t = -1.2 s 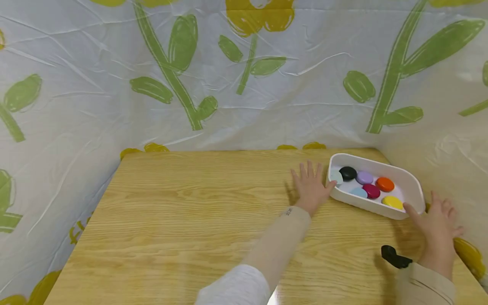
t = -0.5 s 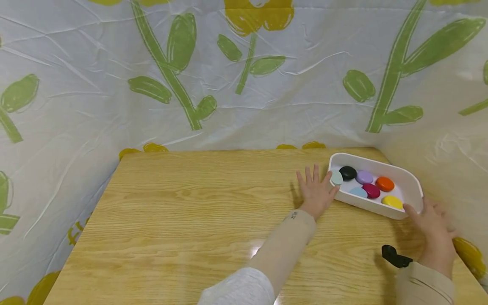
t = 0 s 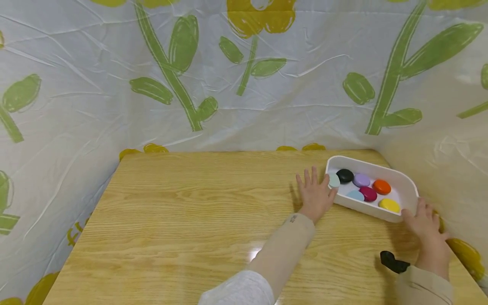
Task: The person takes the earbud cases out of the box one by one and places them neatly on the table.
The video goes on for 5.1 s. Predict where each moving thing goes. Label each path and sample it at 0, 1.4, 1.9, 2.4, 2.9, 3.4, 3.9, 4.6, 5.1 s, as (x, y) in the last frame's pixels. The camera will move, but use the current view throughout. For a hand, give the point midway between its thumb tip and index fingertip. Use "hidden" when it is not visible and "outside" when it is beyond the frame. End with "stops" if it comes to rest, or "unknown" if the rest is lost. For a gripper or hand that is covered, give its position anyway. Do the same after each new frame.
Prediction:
white plastic tray: (371, 189) (359, 197) (358, 198) (358, 198) (356, 198) (343, 198) (329, 201) (309, 210) (301, 216)
left hand: (341, 181) (328, 184) (325, 183) (322, 181) (321, 184) (310, 190) (296, 196) (277, 204) (266, 209)

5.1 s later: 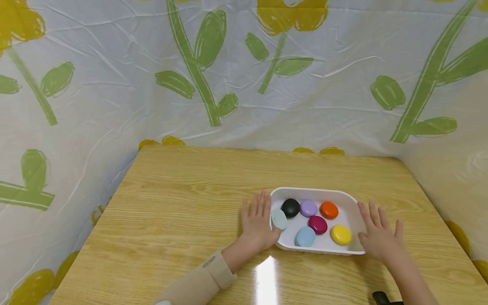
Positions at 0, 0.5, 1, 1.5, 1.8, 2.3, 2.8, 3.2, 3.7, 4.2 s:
pale mint earbud case: (279, 219) (279, 219) (279, 219) hidden hidden hidden hidden hidden (290, 214) (260, 180)
left hand: (282, 211) (278, 215) (286, 218) (298, 229) (297, 234) (295, 235) (296, 232) (296, 237) (299, 214) (271, 183)

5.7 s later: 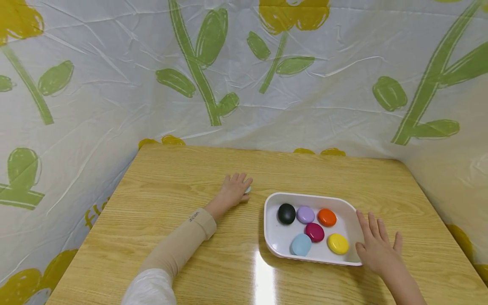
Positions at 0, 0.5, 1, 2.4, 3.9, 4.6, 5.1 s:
light blue earbud case: (301, 245) (301, 245) (301, 245) (302, 249) (230, 178) (223, 186) (224, 185)
left hand: (260, 189) (289, 193) (315, 227) (312, 252) (239, 178) (233, 187) (235, 186)

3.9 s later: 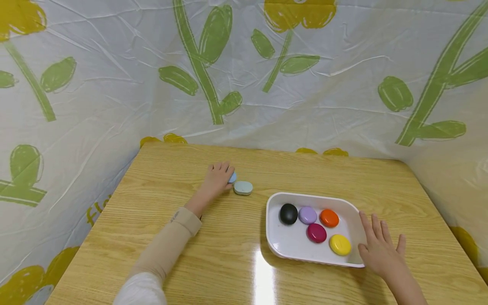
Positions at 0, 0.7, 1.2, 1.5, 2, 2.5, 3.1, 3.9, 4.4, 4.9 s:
light blue earbud case: (232, 177) (226, 185) (226, 184) (224, 184) stops
black earbud case: (288, 213) (288, 213) (288, 213) (288, 213) (288, 213) (288, 213) (292, 219) (293, 222) (268, 185) (212, 172)
left hand: (241, 178) (235, 186) (237, 186) (249, 179) (283, 192) (304, 212) (303, 221) (303, 223) (279, 188) (223, 171)

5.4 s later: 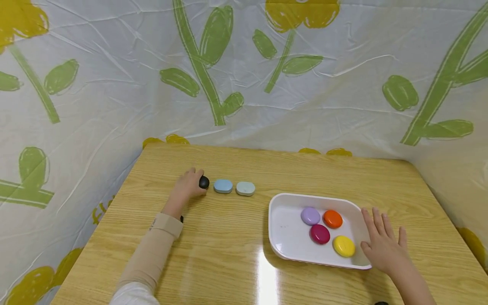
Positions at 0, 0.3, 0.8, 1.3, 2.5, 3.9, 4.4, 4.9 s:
magenta earbud case: (320, 234) (320, 234) (320, 234) (320, 234) (320, 234) hidden (317, 243) (280, 196)
left hand: (213, 180) (214, 182) (215, 184) (232, 172) (333, 243) (342, 248) (331, 242) (293, 198)

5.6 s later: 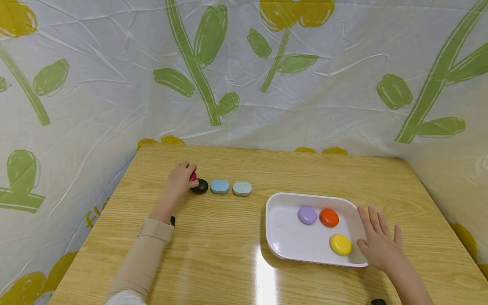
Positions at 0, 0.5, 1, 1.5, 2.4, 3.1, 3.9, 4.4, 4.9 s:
magenta earbud case: (193, 176) (182, 181) (183, 184) (179, 185) stops
lavender earbud case: (307, 215) (307, 215) (307, 215) (307, 215) (307, 215) (312, 214) (311, 215) (308, 204) (265, 193)
left hand: (206, 176) (193, 183) (194, 184) (198, 178) (311, 209) (324, 225) (323, 225) (320, 215) (278, 201)

